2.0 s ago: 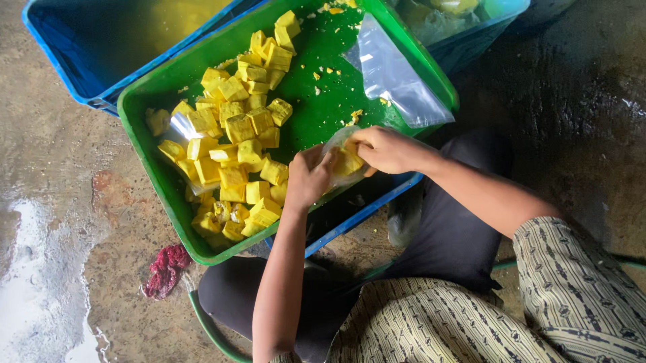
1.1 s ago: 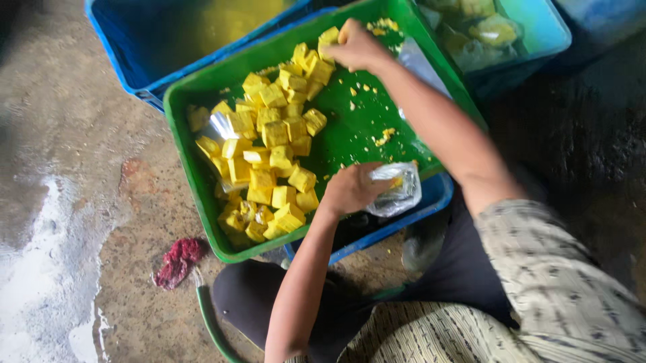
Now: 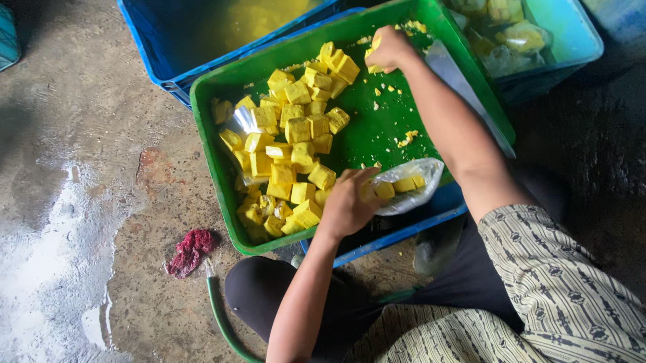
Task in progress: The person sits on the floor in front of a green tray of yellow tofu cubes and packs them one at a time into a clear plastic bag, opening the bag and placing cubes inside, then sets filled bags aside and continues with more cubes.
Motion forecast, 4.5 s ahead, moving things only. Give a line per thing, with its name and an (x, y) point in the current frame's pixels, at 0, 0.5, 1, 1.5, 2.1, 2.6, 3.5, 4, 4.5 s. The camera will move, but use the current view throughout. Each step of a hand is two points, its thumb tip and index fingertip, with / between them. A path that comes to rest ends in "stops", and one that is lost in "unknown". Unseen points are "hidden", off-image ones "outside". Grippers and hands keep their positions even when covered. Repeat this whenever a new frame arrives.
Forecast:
clear plastic bag: (406, 187) (393, 192) (408, 180) (411, 169) (497, 17) outside stops
clear plastic bag: hidden hidden hidden hidden hidden (431, 116) (383, 183) (378, 195) (386, 192)
yellow tofu cubes: (374, 55) (400, 182) (399, 180) (407, 164) hidden hidden hidden hidden hidden
left hand: (385, 198)/(377, 166) (376, 179)/(372, 178) (387, 181)/(382, 164) (406, 160)/(394, 142) (315, 232)/(310, 214) (342, 202)/(343, 193) (361, 158)/(342, 130) (394, 202)/(362, 174) (358, 174)/(354, 178)
right hand: (367, 66)/(373, 47) (396, 197)/(388, 174) (410, 183)/(413, 164) (419, 133)/(413, 129) (504, 1)/(502, 1) (427, 99)/(432, 95) (385, 165)/(387, 129) (375, 173)/(363, 159) (376, 160)/(378, 164)

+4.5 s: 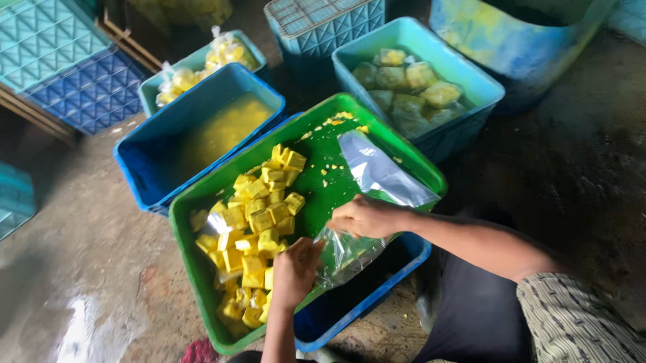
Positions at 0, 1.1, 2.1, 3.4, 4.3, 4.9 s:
clear plastic bag: (348, 252) (327, 217) (296, 194) (356, 225) stops
yellow tofu cubes: hidden hidden hidden (277, 162) (281, 166) (332, 176)
left hand: (318, 242)/(317, 247) (319, 241)/(303, 221) (292, 203)/(272, 184) (336, 233)/(327, 222) (343, 235)/(335, 225) (345, 237)/(333, 230)
right hand: (331, 226)/(336, 229) (320, 203)/(314, 184) (305, 194)/(296, 178) (287, 178)/(262, 163) (296, 180)/(273, 167) (336, 198)/(326, 175)

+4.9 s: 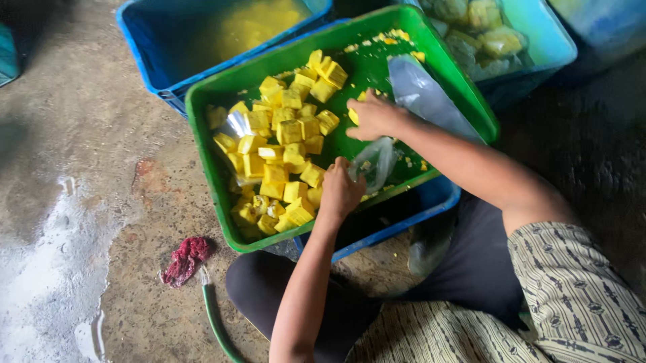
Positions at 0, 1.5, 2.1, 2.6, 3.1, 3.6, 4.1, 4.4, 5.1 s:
clear plastic bag: (373, 164) (369, 163) (371, 165) (371, 174) (384, 167) (396, 170) (385, 169) (379, 171) (369, 151)
yellow tofu cubes: (357, 109) (364, 179) hidden hidden hidden hidden hidden hidden hidden
yellow tofu cubes: (323, 90) (321, 91) (336, 112) (365, 171) (367, 174) hidden hidden hidden hidden
yellow tofu cubes: hidden hidden hidden hidden hidden (312, 145) (330, 125) (293, 129) (328, 106)
left hand: (359, 174)/(348, 164) (371, 179)/(357, 168) (367, 180)/(350, 160) (352, 178)/(344, 167) (363, 171)/(353, 149) (383, 180)/(376, 177) (380, 178)/(370, 175) (381, 181)/(366, 178) (381, 164)/(366, 156)
right hand: (356, 134)/(351, 107) (327, 115)/(322, 102) (332, 126)/(336, 99) (372, 180)/(358, 170) (377, 165)/(381, 139) (356, 125)/(340, 119) (324, 140)/(321, 117) (295, 136)/(288, 118) (330, 123)/(319, 101)

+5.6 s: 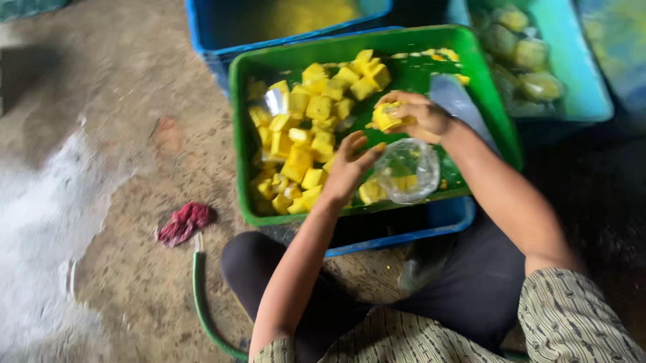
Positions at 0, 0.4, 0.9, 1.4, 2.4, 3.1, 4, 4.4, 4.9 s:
clear plastic bag: (404, 172) (404, 172) (404, 172) (404, 172) (411, 186) (404, 186) (411, 183) (391, 167) (387, 159)
yellow tofu cubes: (388, 117) (379, 143) (378, 150) (385, 141) (382, 155) (378, 195) hidden hidden hidden
yellow tofu cubes: hidden (364, 98) (364, 98) (364, 98) (364, 98) (364, 98) (365, 84) (336, 75) (416, 125)
left hand: (378, 148)/(361, 131) (363, 152)/(362, 137) (361, 154)/(357, 143) (347, 153)/(344, 146) (369, 198)/(368, 176) (372, 179)/(368, 169) (400, 190)/(386, 185) (393, 177)/(380, 166) (389, 161)/(379, 138)
right hand: (396, 112)/(383, 106) (379, 151)/(362, 138) (372, 165)/(361, 148) (378, 156)/(373, 137) (379, 163)/(377, 147) (383, 204)/(386, 189) (363, 87)/(372, 69) (335, 94)/(339, 67) (397, 125)/(391, 111)

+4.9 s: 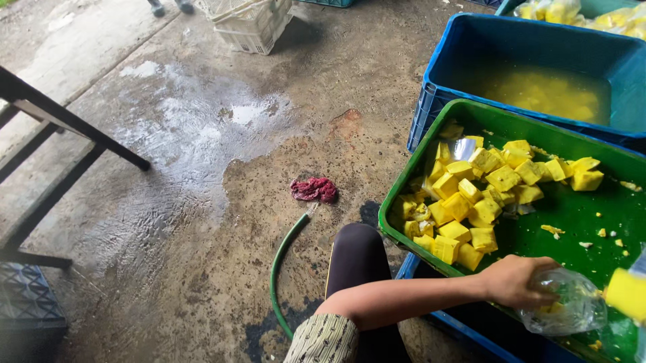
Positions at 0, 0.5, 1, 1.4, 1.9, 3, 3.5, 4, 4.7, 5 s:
clear plastic bag: (563, 302) (555, 299) (576, 316) (582, 334) (576, 331) outside outside (553, 357) (566, 356) outside
yellow tofu cubes: (626, 293) (562, 309) (568, 320) hidden hidden hidden hidden hidden hidden hidden
yellow tofu cubes: (585, 174) (585, 174) (585, 174) (585, 174) (582, 173) (612, 262) (581, 264) outside outside outside
left hand: (555, 303)/(557, 270) (559, 289)/(556, 275) (566, 326)/(568, 301) (577, 333)/(565, 312) (558, 325)/(563, 307) (563, 362)/(592, 337) (520, 345)/(551, 320) (534, 328)/(538, 324) outside/(544, 335) (522, 362)/(553, 325)
right hand: (593, 273)/(594, 254) (567, 315)/(562, 284) (580, 320)/(609, 305) (609, 329)/(617, 319) (569, 201)/(594, 157) (594, 269)/(605, 242) (562, 264)/(587, 256) outside (544, 349)/(586, 338) (534, 359)/(571, 361)

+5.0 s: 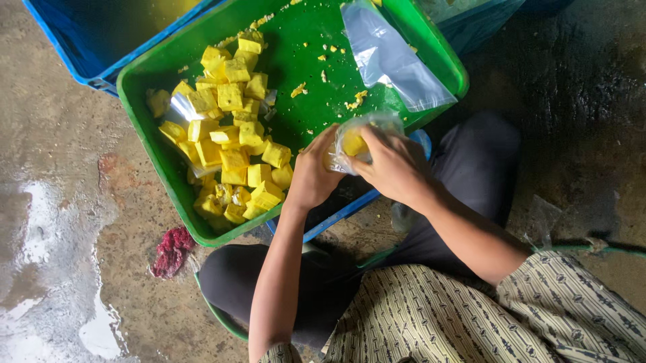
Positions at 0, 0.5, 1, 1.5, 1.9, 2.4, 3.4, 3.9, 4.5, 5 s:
clear plastic bag: (358, 143) (345, 151) (395, 52) outside outside outside hidden hidden hidden hidden
clear plastic bag: hidden hidden hidden hidden (372, 59) (338, 46) (327, 109) (324, 118) (287, 110) (303, 128)
left hand: (352, 166)/(336, 125) (335, 167)/(329, 132) (322, 162)/(309, 137) (327, 158)/(318, 139) (328, 149)/(319, 134) (327, 145)/(319, 127) (284, 116)/(252, 91) (331, 129)/(309, 111) (257, 116)/(242, 106) (281, 129)/(264, 104)
right hand: (350, 157)/(360, 132) (357, 138)/(344, 121) unknown

